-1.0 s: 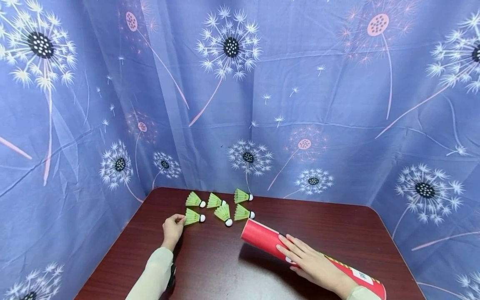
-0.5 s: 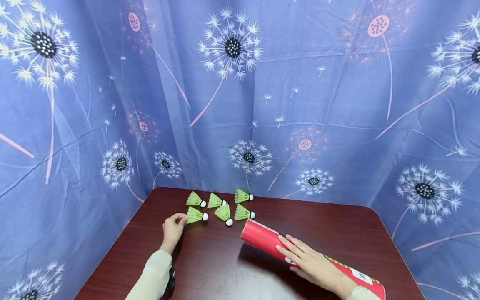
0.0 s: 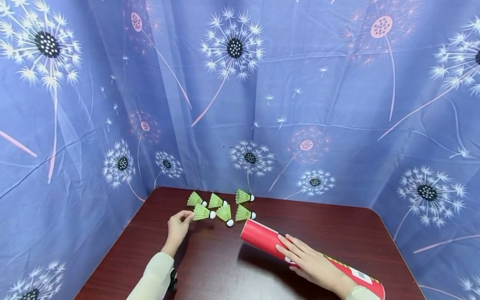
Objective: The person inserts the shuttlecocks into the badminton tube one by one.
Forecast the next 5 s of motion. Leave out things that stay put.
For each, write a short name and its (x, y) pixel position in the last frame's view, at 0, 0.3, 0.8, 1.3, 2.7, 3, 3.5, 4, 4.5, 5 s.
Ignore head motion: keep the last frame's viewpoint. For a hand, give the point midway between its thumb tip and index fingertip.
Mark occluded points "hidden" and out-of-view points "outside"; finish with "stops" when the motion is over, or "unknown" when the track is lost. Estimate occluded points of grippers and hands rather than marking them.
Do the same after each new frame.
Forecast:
yellow-green shuttlecock: (203, 212) (211, 212) (226, 220) (237, 226) hidden hidden hidden hidden hidden hidden
left hand: (196, 214) (205, 214) (218, 223) (231, 230) (241, 235) (242, 235) (235, 229) (221, 213) (220, 209) (220, 215)

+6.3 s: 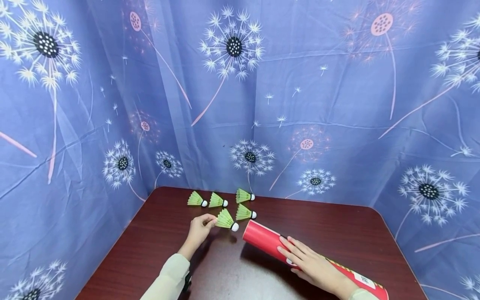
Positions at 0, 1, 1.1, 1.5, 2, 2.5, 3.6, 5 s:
yellow-green shuttlecock: (227, 221) (239, 225) (240, 226) (240, 227) (241, 228) (243, 229) hidden hidden
left hand: (220, 221) (235, 228) (236, 229) (237, 230) (239, 232) (244, 233) (242, 232) (241, 212)

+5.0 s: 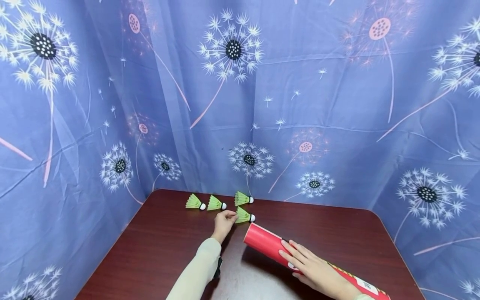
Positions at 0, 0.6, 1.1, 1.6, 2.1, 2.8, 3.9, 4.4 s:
yellow-green shuttlecock: (244, 216) (241, 217) (238, 221) (235, 222) (237, 224) (242, 229) (243, 234) hidden
left hand: (240, 215) (238, 217) (232, 223) (228, 224) (230, 228) (240, 234) (243, 239) (244, 239)

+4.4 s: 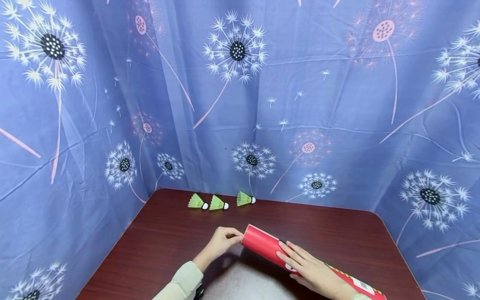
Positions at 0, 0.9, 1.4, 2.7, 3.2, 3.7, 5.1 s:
yellow-green shuttlecock: (197, 203) (197, 203) (197, 203) (200, 206) (198, 209) (197, 208) (219, 218)
left hand: (246, 238) (232, 229) (204, 210) (194, 207) (194, 212) (193, 211) (210, 221)

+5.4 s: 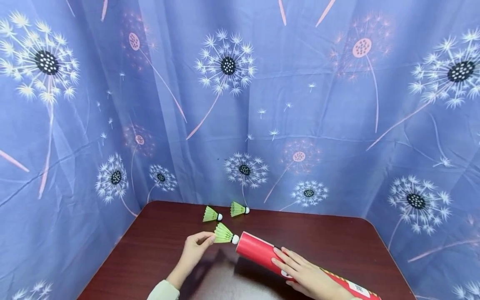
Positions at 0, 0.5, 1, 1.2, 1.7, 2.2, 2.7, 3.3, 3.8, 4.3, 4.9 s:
yellow-green shuttlecock: (225, 235) (233, 242) (234, 241) (235, 241) (237, 240) hidden hidden hidden hidden hidden hidden
yellow-green shuttlecock: (211, 215) (211, 215) (211, 215) (211, 215) (211, 215) (211, 215) (211, 215) (212, 214) (211, 219) (214, 226) (228, 235)
left hand: (217, 237) (229, 246) (233, 246) (235, 247) (237, 248) (238, 249) (226, 233) (207, 214) (210, 221) (208, 227) (221, 237)

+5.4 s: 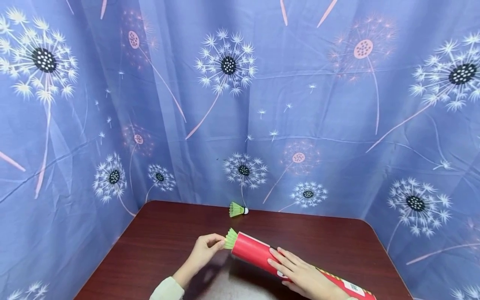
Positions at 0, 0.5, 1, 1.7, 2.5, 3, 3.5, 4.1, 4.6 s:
left hand: (228, 242) (230, 242) (232, 244) (231, 246) (235, 247) (236, 249) (235, 244) (227, 217) (232, 212)

